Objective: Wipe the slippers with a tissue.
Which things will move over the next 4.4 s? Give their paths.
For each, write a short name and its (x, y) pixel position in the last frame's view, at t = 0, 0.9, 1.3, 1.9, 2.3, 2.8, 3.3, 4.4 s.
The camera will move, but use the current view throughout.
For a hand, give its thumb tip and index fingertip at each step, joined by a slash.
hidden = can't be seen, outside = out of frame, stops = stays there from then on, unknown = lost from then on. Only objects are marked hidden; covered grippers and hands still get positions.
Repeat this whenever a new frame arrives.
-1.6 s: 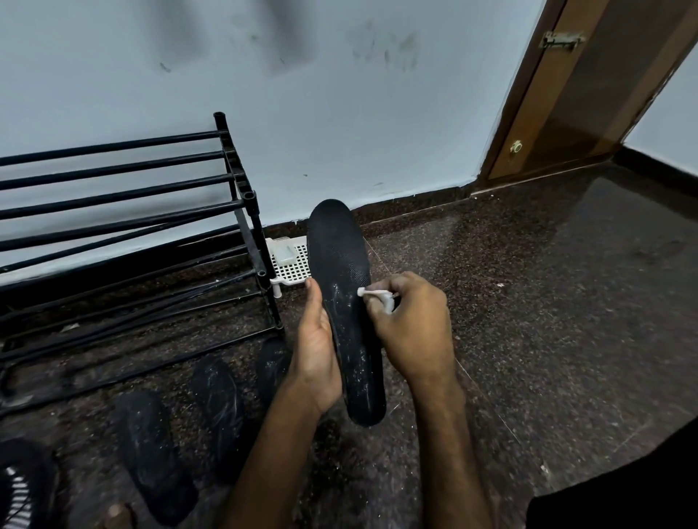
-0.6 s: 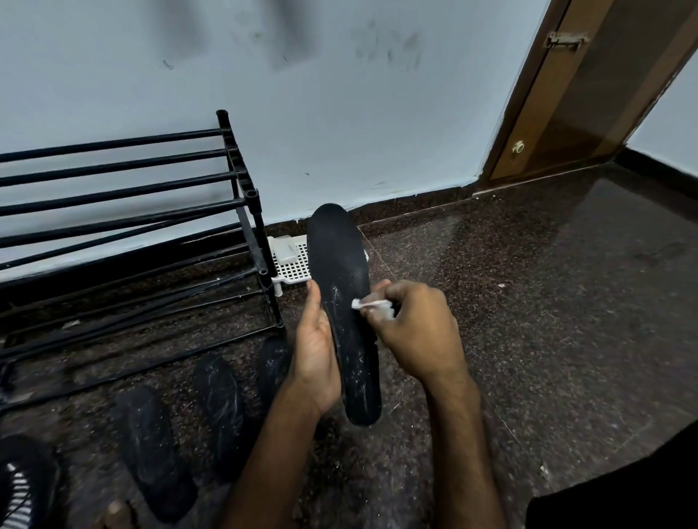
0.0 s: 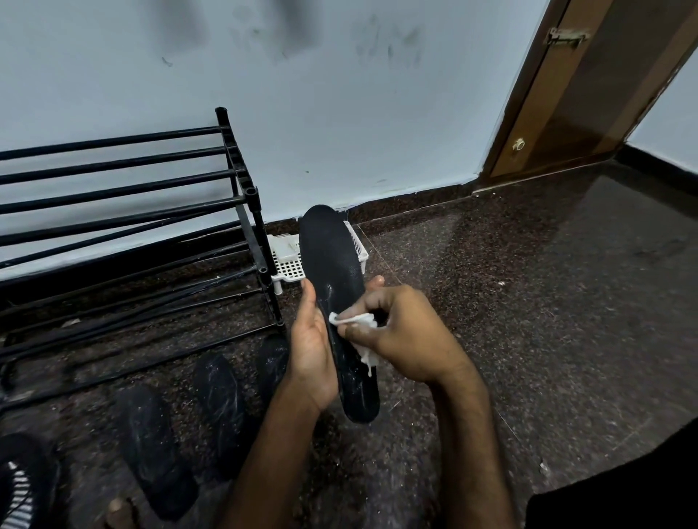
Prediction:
black slipper insole: (338, 303) (356, 311) (356, 314) (359, 316) (362, 319) (352, 313) (364, 321) (367, 330)
white tissue: (359, 326) (380, 297) (371, 293) (381, 295) (378, 293) (363, 317) (400, 280) (405, 274)
left hand: (311, 279)/(372, 278) (328, 286)/(380, 285) (334, 288)/(382, 289) (335, 289)/(379, 290) (342, 292)/(390, 295) (332, 286)/(379, 289) (342, 290)/(392, 298) (358, 295)/(411, 319)
right hand: (343, 326)/(341, 321) (367, 294)/(366, 289) (356, 292)/(355, 285) (366, 293)/(367, 288) (363, 291)/(363, 284) (346, 315)/(346, 309) (393, 279)/(394, 269) (401, 277)/(395, 263)

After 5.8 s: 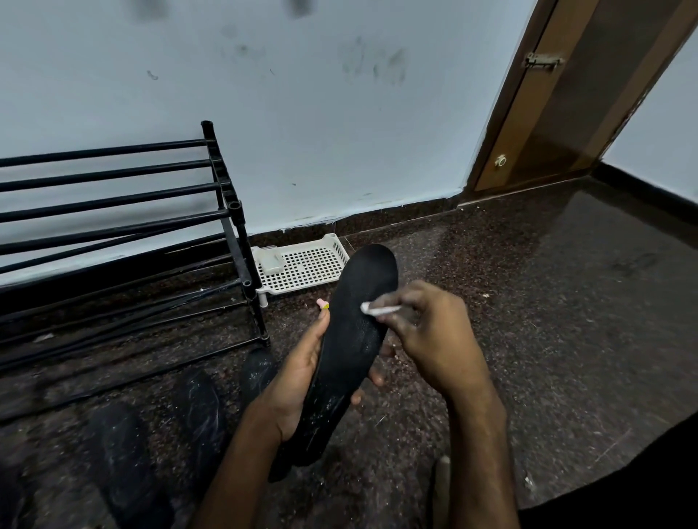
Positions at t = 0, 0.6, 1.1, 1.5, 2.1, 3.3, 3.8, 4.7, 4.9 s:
black slipper insole: (348, 349) (335, 346) (345, 346) (338, 344) (292, 347) (267, 317) (259, 306) (251, 309) (249, 309)
white tissue: (381, 310) (349, 322) (361, 283) (409, 276) (346, 359) (313, 358) (300, 350) (317, 360) (324, 350)
left hand: (334, 311)/(387, 329) (318, 298)/(373, 312) (334, 297)/(393, 338) (320, 298)/(383, 327) (270, 324)/(317, 321) (240, 306)/(299, 301) (240, 304)/(298, 296) (230, 304)/(288, 284) (224, 305)/(284, 280)
right hand: (378, 314)/(373, 305) (342, 323)/(335, 317) (356, 285)/(349, 271) (406, 284)/(403, 266) (334, 346)/(333, 346) (297, 364)/(302, 363) (281, 354)/(281, 348) (297, 365)/(309, 365) (305, 355)/(314, 355)

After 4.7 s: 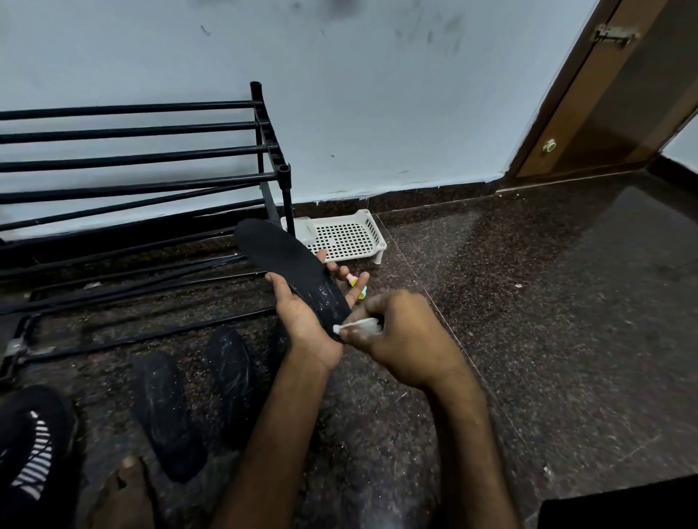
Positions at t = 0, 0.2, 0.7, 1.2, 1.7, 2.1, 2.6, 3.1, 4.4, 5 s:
black slipper insole: (296, 273) (293, 272) (307, 269) (316, 268) (320, 264) (316, 265) (318, 260) (333, 267) stops
white tissue: (359, 327) (366, 319) (351, 313) (372, 301) (360, 303) (371, 302) (351, 300) (373, 298) (379, 306) (371, 312)
left hand: (276, 266)/(332, 251) (270, 266)/(328, 247) (291, 265)/(345, 253) (301, 263)/(355, 255) (311, 265)/(370, 260) (303, 259)/(351, 255) (308, 263)/(361, 263) (320, 265)/(366, 265) (313, 266)/(353, 260) (315, 272)/(367, 267)
right hand: (340, 329)/(350, 331) (347, 321)/(356, 322) (332, 315)/(339, 312) (360, 296)/(368, 293) (343, 297)/(353, 294) (355, 290)/(360, 284) (337, 294)/(338, 288) (358, 291)/(362, 287) (362, 297)/(361, 292) (360, 313)/(361, 309)

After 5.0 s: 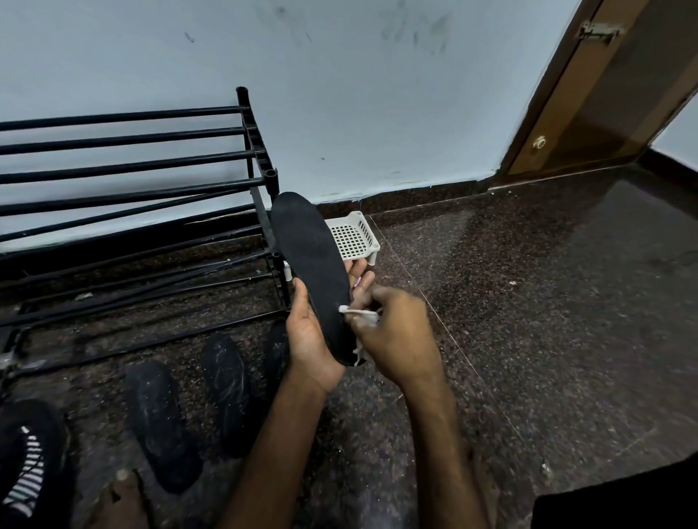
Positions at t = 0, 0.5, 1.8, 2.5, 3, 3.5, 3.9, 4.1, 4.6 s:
black slipper insole: (320, 275) (334, 264) (349, 274) (353, 289) (336, 286) (338, 282) (329, 276) (329, 277) (320, 279)
white tissue: (361, 315) (349, 297) (361, 297) (406, 259) (369, 293) (363, 282) (358, 303) (337, 317) (334, 365)
left hand: (305, 276)/(357, 270) (317, 273)/(372, 273) (336, 285)/(373, 285) (334, 289)/(371, 286) (319, 285)/(356, 281) (321, 285)/(363, 281) (311, 281)/(352, 275) (312, 285)/(354, 281) (307, 288)/(344, 280)
right hand: (351, 316)/(352, 313) (339, 290)/(337, 284) (349, 296)/(349, 291) (402, 259)/(404, 244) (361, 294)/(357, 285) (353, 286)/(349, 278) (346, 305)/(342, 298) (329, 321)/(321, 314) (323, 371)/(323, 366)

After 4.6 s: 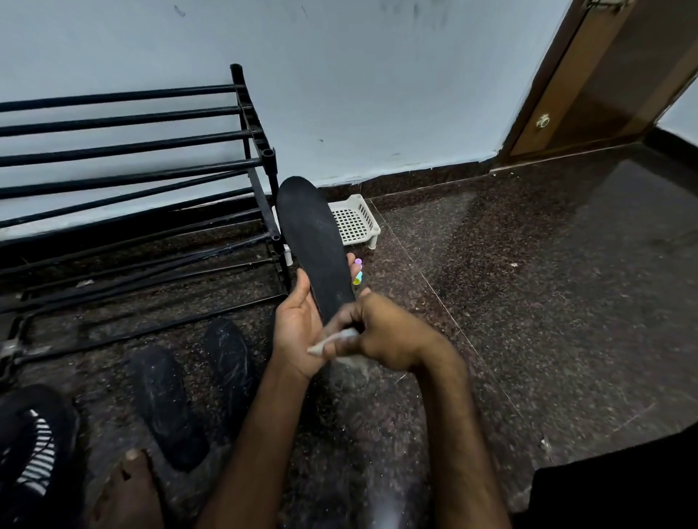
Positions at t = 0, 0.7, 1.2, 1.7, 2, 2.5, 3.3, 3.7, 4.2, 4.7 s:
black slipper insole: (321, 260) (325, 266) (340, 252) (347, 270) (338, 292) (353, 339) (361, 332) (357, 329) (357, 342) (357, 342)
black slipper insole: (279, 332) (279, 332) (279, 332) (279, 332) (279, 332) (279, 332) (279, 332) (279, 332) (279, 332) (287, 352)
white tissue: (336, 345) (351, 314) (350, 269) (427, 254) (392, 332) (380, 362) (386, 352) (392, 347) (328, 364) (320, 383)
left hand: (308, 269)/(345, 261) (309, 271)/(348, 265) (320, 270)/(360, 269) (323, 276)/(363, 273) (322, 291)/(349, 290) (343, 345)/(348, 344) (355, 361)/(360, 351) (348, 353)/(346, 352) (277, 357)/(261, 351) (283, 374)/(282, 374)
right hand: (325, 350)/(325, 345) (344, 311)/(339, 308) (343, 268)/(342, 262) (433, 242)/(436, 237) (390, 317)/(384, 312) (369, 355)/(369, 362) (376, 345)/(386, 359) (388, 344)/(392, 345) (329, 358)/(333, 361) (318, 374)/(320, 380)

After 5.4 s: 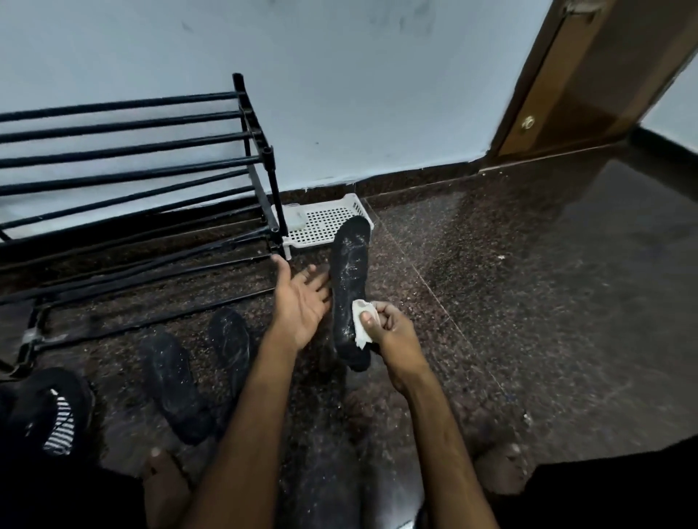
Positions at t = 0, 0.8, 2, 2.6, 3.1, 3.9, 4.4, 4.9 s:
black slipper insole: (350, 290) (366, 290) (427, 294) (436, 298) (404, 291) (399, 300) (388, 315) (392, 326)
white tissue: (364, 322) (425, 320) (430, 331) (449, 314) (438, 307) (440, 341) (441, 335) (445, 318)
left hand: (282, 251)/(321, 270) (317, 225)/(385, 238) (415, 239)/(434, 253) (422, 250)/(441, 259) (364, 235)/(405, 246) (367, 239)/(409, 256) (346, 248)/(396, 264) (358, 248)/(406, 276)
right hand: (360, 316)/(361, 311) (425, 315)/(429, 309) (430, 326)/(440, 329) (452, 307)/(460, 310) (440, 308)/(446, 304) (437, 330)/(445, 336) (441, 326)/(448, 324) (446, 311)/(448, 309)

